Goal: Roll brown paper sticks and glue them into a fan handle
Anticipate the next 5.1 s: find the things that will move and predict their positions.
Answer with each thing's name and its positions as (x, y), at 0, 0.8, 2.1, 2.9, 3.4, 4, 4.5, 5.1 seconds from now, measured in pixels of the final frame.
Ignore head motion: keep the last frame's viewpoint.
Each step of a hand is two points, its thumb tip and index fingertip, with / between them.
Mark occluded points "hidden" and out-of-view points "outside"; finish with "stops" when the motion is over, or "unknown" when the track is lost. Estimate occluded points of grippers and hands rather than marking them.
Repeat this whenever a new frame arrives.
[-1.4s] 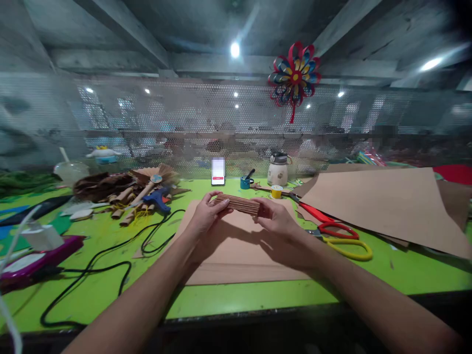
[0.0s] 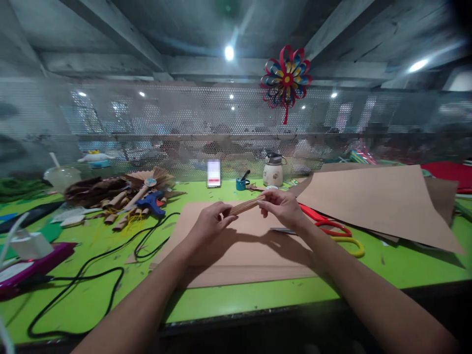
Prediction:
pleated brown paper: (245, 206) (250, 201) (254, 209) (245, 215) (243, 214) (243, 217) (244, 219) (240, 224)
scissors with red and yellow handles: (323, 236) (323, 236) (323, 236) (323, 236) (323, 236) (318, 235) (312, 227) (293, 231)
left hand: (235, 217)/(235, 212) (233, 217)/(229, 224) (249, 228)/(255, 221) (247, 223)/(250, 222) (246, 218)/(248, 218) (247, 216)/(251, 221) (250, 220)/(255, 225) (251, 226)/(256, 232)
right hand: (259, 203)/(259, 200) (251, 214)/(250, 219) (246, 216)/(251, 214) (249, 214)/(247, 210) (273, 206)/(268, 205) (328, 242)/(310, 228) (311, 242)/(298, 218) (300, 248)/(282, 221)

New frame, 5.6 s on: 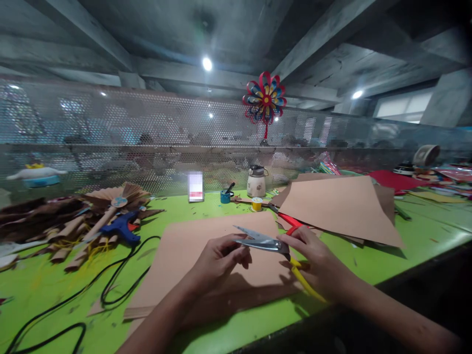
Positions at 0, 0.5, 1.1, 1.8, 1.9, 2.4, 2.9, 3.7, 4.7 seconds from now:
pleated brown paper: (236, 250) (236, 249) (237, 250) (237, 253) (238, 253) (238, 242) (239, 242) (245, 237) (246, 244)
scissors with red and yellow handles: (288, 253) (290, 254) (291, 254) (305, 238) (309, 241) (309, 242) (314, 251) stops
left hand: (251, 249)/(251, 257) (253, 248)/(250, 263) (255, 249)/(249, 265) (251, 247)/(253, 244) (251, 248)/(252, 241) (245, 245)/(246, 241) (244, 246)/(242, 228) (246, 249)/(246, 249) (246, 249)/(248, 252)
right hand: (289, 261)/(276, 239) (289, 260)/(277, 238) (292, 260)/(279, 240) (309, 244)/(301, 236) (312, 242)/(305, 234) (314, 248)/(303, 238) (258, 250)/(249, 226) (255, 228)/(253, 225) (248, 246)/(248, 245)

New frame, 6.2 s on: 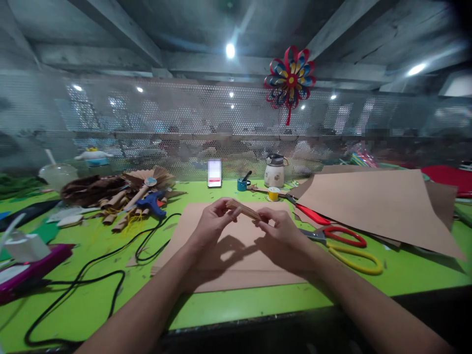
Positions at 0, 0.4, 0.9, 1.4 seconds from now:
pleated brown paper: (246, 210) (249, 212) (252, 221) (253, 241)
left hand: (243, 210)/(242, 208) (248, 218)/(245, 214) (248, 238)/(249, 207) (258, 229)/(265, 241)
right hand: (257, 223)/(252, 222) (265, 226)/(257, 221) (268, 219)/(267, 223) (262, 232)/(252, 220)

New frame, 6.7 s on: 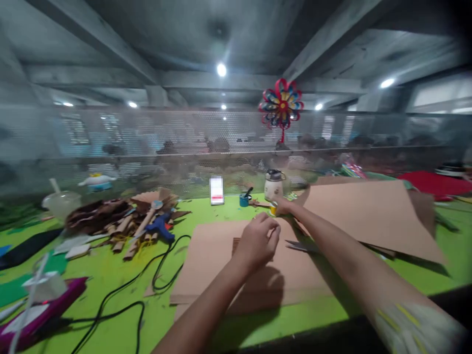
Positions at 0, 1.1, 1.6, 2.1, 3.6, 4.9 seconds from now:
spool of yellow thread: hidden (267, 218) (258, 238) (269, 220) (310, 201) (273, 216)
left hand: (275, 230)/(280, 237) (257, 215)/(266, 219) (242, 218)/(242, 219) (240, 217)/(236, 221) (200, 214)/(199, 213) (272, 231)/(271, 235)

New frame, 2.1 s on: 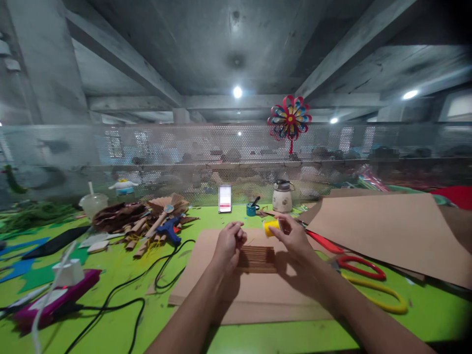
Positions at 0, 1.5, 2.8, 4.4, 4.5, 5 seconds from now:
spool of yellow thread: (271, 228) (317, 212) (274, 221) (319, 213) (318, 211) (295, 214)
left hand: (242, 223)/(237, 226) (205, 217)/(204, 216) (272, 237)/(271, 242) unknown
right hand: (270, 228)/(274, 221) (322, 204)/(322, 210) (274, 228)/(273, 217) (323, 206)/(326, 209) (324, 206)/(328, 208) (298, 210)/(301, 205)

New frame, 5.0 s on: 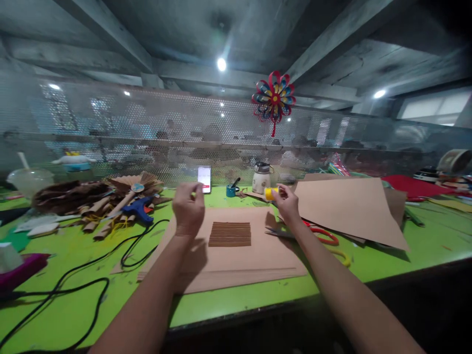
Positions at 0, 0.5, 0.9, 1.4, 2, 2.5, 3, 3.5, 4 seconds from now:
spool of yellow thread: (271, 194) (257, 194) (264, 196) (284, 196) (272, 199) (273, 202) (275, 205) (275, 205) hidden
left hand: (201, 188)/(202, 190) (244, 207)/(242, 211) (219, 199)/(217, 201) (199, 192)/(198, 192) (222, 197)/(221, 200) (242, 208)/(240, 214) (236, 208)/(236, 213) (246, 226)/(249, 228) (234, 210)/(233, 214)
right hand: (274, 190)/(277, 186) (258, 197)/(260, 184) (268, 194)/(264, 188) (287, 194)/(289, 189) (271, 199)/(269, 194) (250, 193)/(250, 211) (246, 203)/(240, 216) (249, 207)/(245, 209) (263, 199)/(262, 207)

